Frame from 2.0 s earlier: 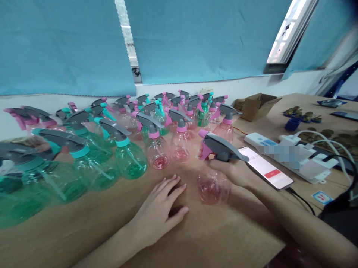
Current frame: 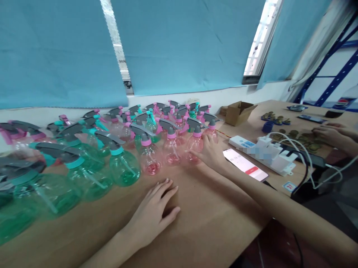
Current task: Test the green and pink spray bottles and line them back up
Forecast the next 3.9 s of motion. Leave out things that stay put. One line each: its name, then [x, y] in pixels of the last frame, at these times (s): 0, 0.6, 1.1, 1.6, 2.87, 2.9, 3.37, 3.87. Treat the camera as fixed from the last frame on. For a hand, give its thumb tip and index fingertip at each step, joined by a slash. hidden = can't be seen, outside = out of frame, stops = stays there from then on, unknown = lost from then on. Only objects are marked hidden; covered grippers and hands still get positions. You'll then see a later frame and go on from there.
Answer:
left hand: [177, 208]/[177, 189] [177, 209]/[177, 189] [177, 209]/[177, 189] [177, 208]/[177, 188] [177, 209]/[178, 191] [176, 211]/[177, 192] [95, 262]/outside unknown
right hand: [191, 148]/[200, 136] [188, 145]/[197, 135] [189, 148]/[198, 132] [222, 171]/[220, 165] [224, 187]/[219, 179] [221, 189]/[215, 181] [152, 224]/[148, 208] outside

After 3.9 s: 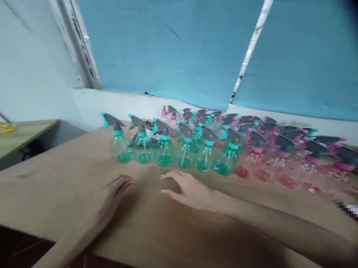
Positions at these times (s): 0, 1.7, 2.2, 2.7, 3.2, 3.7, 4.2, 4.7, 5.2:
green spray bottle: [120, 143] [219, 193] [268, 193] [272, 189] [266, 188] [266, 189] [264, 189] [263, 190] [267, 189]
right hand: [166, 192]/[162, 179] [214, 180]/[211, 161] [269, 172]/[262, 159] [267, 168]/[266, 166] [261, 168]/[254, 157] [258, 174]/[254, 155] unknown

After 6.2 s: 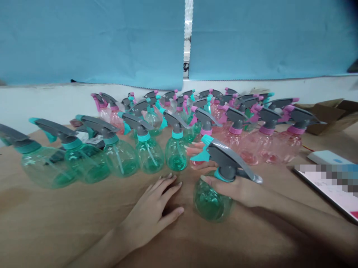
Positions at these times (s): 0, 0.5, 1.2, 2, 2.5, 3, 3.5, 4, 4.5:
right hand: [202, 179]/[189, 158] [201, 177]/[198, 183] [202, 178]/[199, 181] [206, 177]/[204, 185] [203, 178]/[200, 176] [202, 177]/[200, 178] [204, 177]/[201, 177] [211, 179]/[202, 180] [202, 176]/[194, 160]

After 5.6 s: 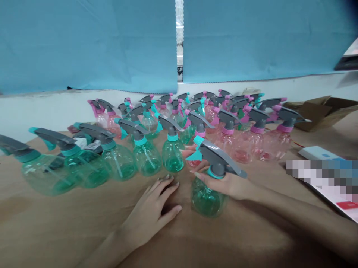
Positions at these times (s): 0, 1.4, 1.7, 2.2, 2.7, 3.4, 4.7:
green spray bottle: [210, 185] [206, 176] [196, 179] hidden outside outside hidden
green spray bottle: [44, 169] [44, 169] [44, 169] [44, 169] [44, 169] [39, 182] [204, 209]
left hand: [179, 207]/[179, 185] [178, 207]/[179, 184] [177, 210]/[179, 185] [116, 251]/[108, 204] outside [5, 197]/outside [217, 250]/[197, 196]
right hand: [196, 174]/[194, 174] [195, 173]/[188, 164] [191, 174]/[185, 150] [43, 262]/[59, 198] outside outside/[21, 158] [185, 216]/[179, 181]

